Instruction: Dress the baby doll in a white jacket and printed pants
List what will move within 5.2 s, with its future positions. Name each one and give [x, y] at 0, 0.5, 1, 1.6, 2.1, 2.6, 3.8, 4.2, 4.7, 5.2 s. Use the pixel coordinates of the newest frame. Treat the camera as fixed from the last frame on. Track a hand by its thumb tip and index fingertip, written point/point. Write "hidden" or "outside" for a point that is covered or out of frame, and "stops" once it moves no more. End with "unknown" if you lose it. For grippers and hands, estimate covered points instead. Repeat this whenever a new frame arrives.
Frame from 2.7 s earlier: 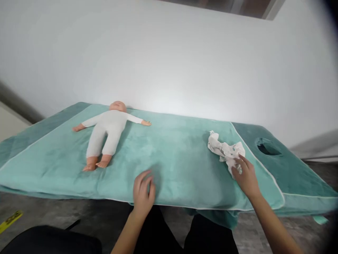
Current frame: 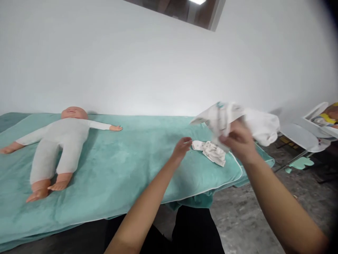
white baby jacket: [238, 123] [158, 157] [152, 192] [133, 213] [153, 193] [163, 212] [160, 181] [154, 157] [150, 147] [149, 144]
left hand: [195, 140]/[195, 138] [144, 161]/[150, 153] [140, 164]/[153, 161] [132, 166]/[145, 162] [132, 168]/[138, 164] [147, 188]/[147, 184] [113, 168]/[113, 165] [131, 137]/[125, 140] [134, 133]/[131, 130] [175, 151]/[173, 147]
right hand: [217, 136]/[219, 141] [148, 176]/[142, 174] [150, 181]/[152, 172] [146, 189]/[156, 194] [164, 199]/[175, 189] [181, 232]/[183, 214] [195, 162]/[194, 161] [172, 138]/[180, 142] [164, 131]/[169, 131] [180, 135]/[181, 136]

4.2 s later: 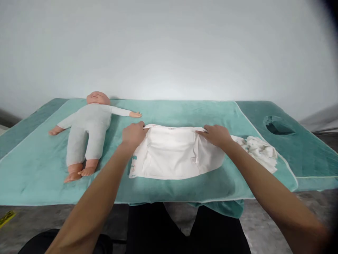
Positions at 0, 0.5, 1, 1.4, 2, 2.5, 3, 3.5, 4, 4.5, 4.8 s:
white baby jacket: [174, 152] [169, 136] [168, 135] [167, 135] [167, 139] [166, 139] [161, 135] [157, 132] [159, 133] [161, 132] [162, 132]
left hand: [148, 127]/[143, 129] [153, 121]/[149, 117] [198, 145]/[196, 141] [207, 150]/[207, 148] [142, 147]/[139, 142] [132, 132]/[125, 129] [122, 126]/[120, 124] [118, 121]/[116, 120] [142, 127]/[143, 124] [144, 134]/[147, 128] [140, 132]/[148, 127]
right hand: [197, 131]/[206, 136] [186, 119]/[191, 119] [205, 126]/[206, 126] [211, 117]/[213, 114] [210, 146]/[209, 142] [166, 156]/[163, 151] [142, 141]/[143, 133] [144, 142]/[144, 133] [143, 139]/[147, 128] [153, 124]/[153, 120] [158, 126]/[157, 121]

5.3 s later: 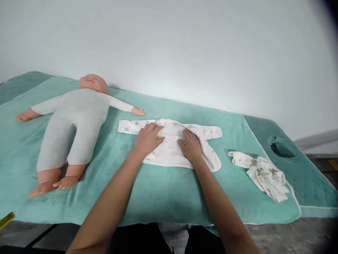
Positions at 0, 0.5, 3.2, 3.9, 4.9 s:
baby doll: [80, 111] [80, 111] [166, 133] [187, 146] [192, 150]
white baby jacket: [173, 145] [174, 144] [203, 158] [203, 158] [163, 154]
left hand: [160, 136]/[162, 129] [136, 135]/[137, 127] [152, 163]/[145, 137] [157, 137]/[156, 133] [156, 144]/[159, 131]
right hand: [179, 141]/[181, 131] [171, 167]/[169, 154] [172, 105]/[169, 111] [195, 124]/[198, 116] [166, 126]/[164, 121]

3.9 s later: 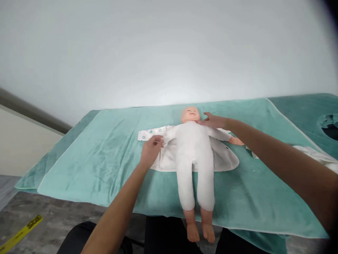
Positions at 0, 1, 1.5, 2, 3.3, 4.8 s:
baby doll: [193, 143] [194, 146] [194, 143] [194, 144] [178, 142] [176, 139]
white baby jacket: [218, 155] [177, 154] [171, 152] [173, 153] [172, 144] [194, 148]
left hand: [163, 139]/[163, 136] [165, 145]/[168, 133] [152, 130]/[153, 130] [162, 129]/[163, 132] [151, 129]/[155, 123] [184, 137]/[187, 130]
right hand: [199, 122]/[203, 113] [169, 129]/[168, 125] [169, 130]/[169, 128] [199, 129]/[201, 126] [184, 136]/[185, 130] [187, 133]/[183, 127]

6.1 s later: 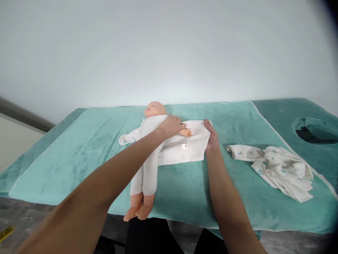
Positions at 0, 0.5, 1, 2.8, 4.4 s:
baby doll: [152, 138] [155, 140] [154, 144] [141, 169] [141, 169]
white baby jacket: [182, 145] [176, 143] [159, 140] [137, 170] [137, 170]
printed baby pants: [280, 169] [280, 169] [280, 169] hidden [169, 164]
left hand: [176, 127]/[181, 127] [184, 128]/[185, 127] [168, 119]/[169, 118] [136, 154]/[139, 151] [125, 174]/[119, 161]
right hand: [204, 122]/[206, 123] [186, 134]/[185, 125] [165, 155]/[157, 146] unknown

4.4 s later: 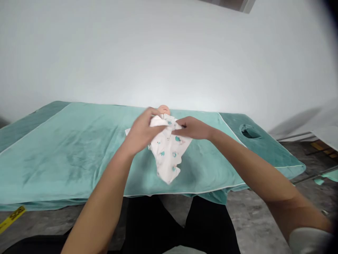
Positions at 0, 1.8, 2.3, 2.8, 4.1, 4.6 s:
printed baby pants: [169, 148] [176, 173] [175, 165] [153, 190] [170, 175] [166, 166]
left hand: [165, 131]/[160, 125] [178, 174]/[179, 165] [178, 155]/[181, 153] [160, 185]/[158, 182] [174, 164]/[173, 163] [167, 155]/[170, 153]
right hand: [173, 131]/[179, 133] [186, 150]/[176, 155] [191, 150]/[182, 161] unknown

